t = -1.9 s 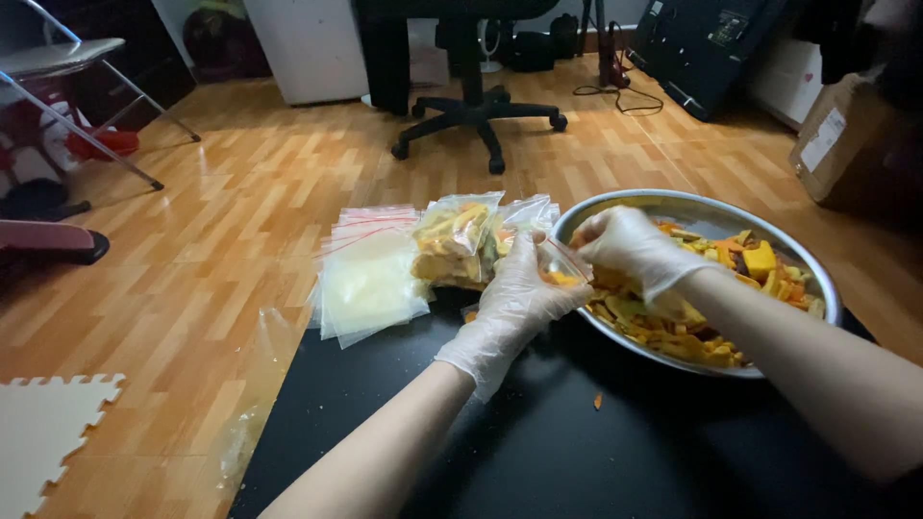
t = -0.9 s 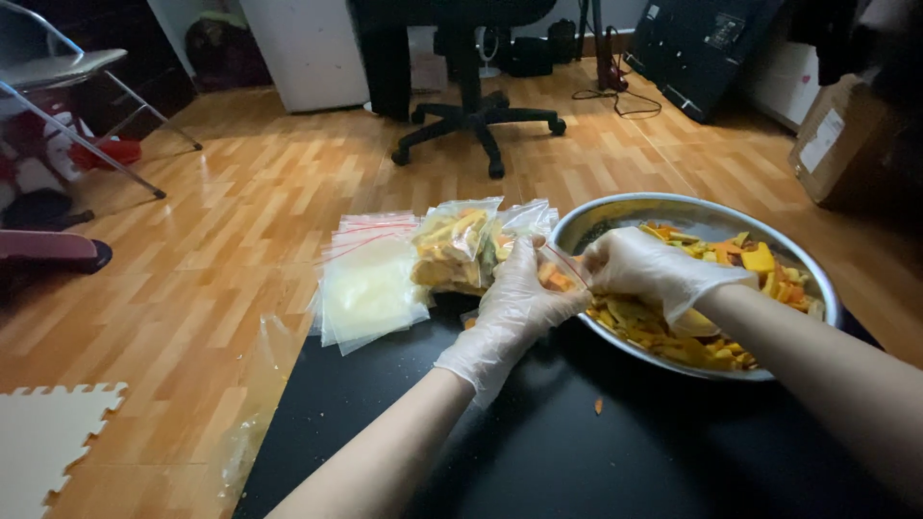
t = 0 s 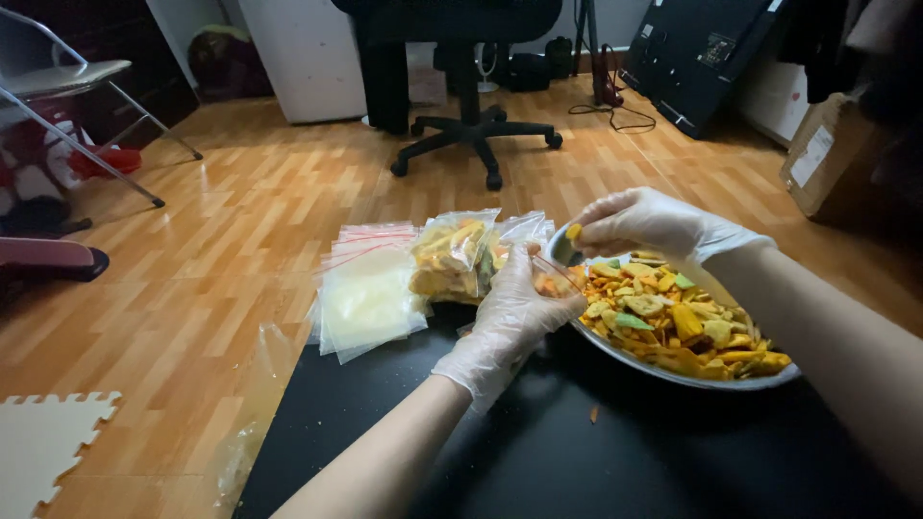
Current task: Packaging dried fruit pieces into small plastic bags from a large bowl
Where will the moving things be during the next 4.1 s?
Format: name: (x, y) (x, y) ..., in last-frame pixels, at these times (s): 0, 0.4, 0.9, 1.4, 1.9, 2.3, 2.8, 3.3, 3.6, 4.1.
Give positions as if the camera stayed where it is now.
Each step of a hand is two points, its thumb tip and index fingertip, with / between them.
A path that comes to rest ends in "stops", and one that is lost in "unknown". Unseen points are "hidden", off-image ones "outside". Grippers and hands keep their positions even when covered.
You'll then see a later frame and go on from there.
clear zip bag of dried fruit: (549, 287) (544, 288) (530, 298) (535, 331) (530, 323) (540, 326) (516, 287) (510, 283) (511, 264) (519, 348)
left hand: (558, 256)/(548, 255) (565, 257)/(552, 251) (555, 272)/(541, 257) (528, 273)/(540, 264) (517, 347)/(518, 326) (562, 361)/(536, 332) (506, 259)/(500, 242) (503, 272)/(497, 251) (515, 250)/(510, 225) (528, 310)/(510, 302)
right hand: (575, 239)/(574, 229) (574, 262)/(571, 261) (555, 245)/(564, 246) (520, 247)/(525, 244) (548, 258)/(550, 245) (556, 273)/(558, 268) (582, 297)/(578, 307) (571, 278)/(567, 287) (567, 267)/(564, 274) (552, 295)/(544, 302)

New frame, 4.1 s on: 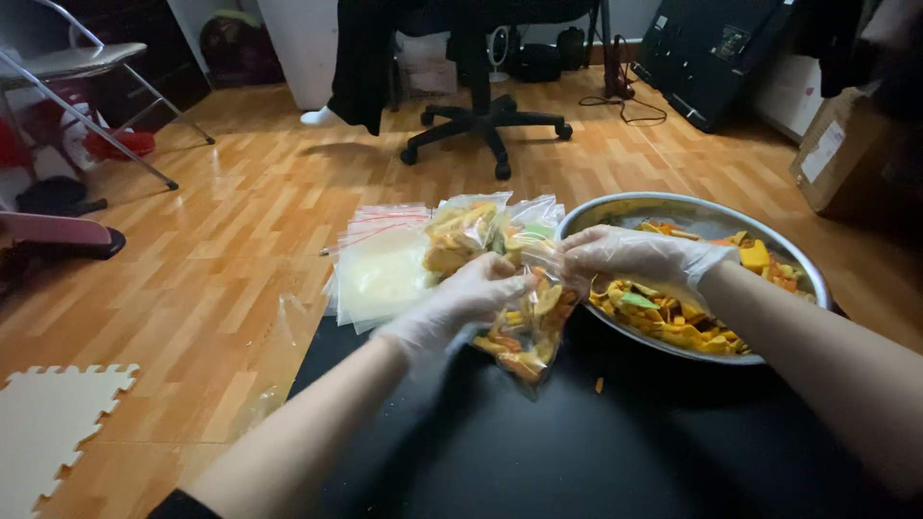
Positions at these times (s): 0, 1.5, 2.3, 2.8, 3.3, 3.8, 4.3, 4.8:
clear zip bag of dried fruit: (528, 320) (532, 322) (536, 314) (538, 317) (539, 314) (538, 314) (538, 317) (554, 275)
left hand: (538, 284)/(520, 278) (521, 248)/(507, 227) (545, 249)/(521, 229) (544, 248)/(523, 232) (529, 237)/(505, 229) (546, 245)/(523, 231) (534, 247)/(523, 235) (536, 292)/(532, 282)
right hand: (561, 271)/(553, 277) (590, 269)/(586, 273) (567, 253)/(565, 256) (556, 251)/(555, 251) (550, 249)/(553, 250) (539, 251)/(536, 251) (532, 252)/(531, 256) (577, 217)/(573, 220)

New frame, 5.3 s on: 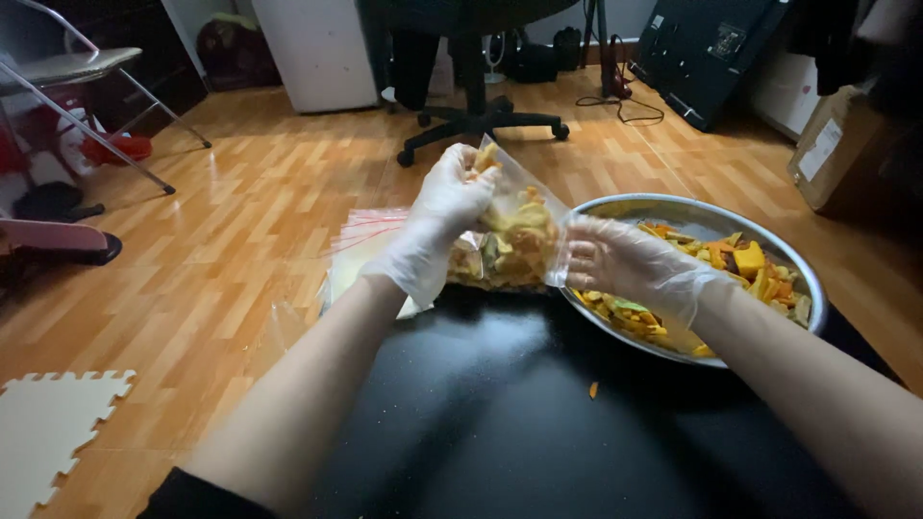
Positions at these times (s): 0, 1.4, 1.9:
left hand: (503, 169)/(492, 162) (514, 212)/(503, 207) (500, 251)/(512, 259)
right hand: (560, 224)/(552, 235) (546, 204)/(554, 202) (532, 173)/(525, 169)

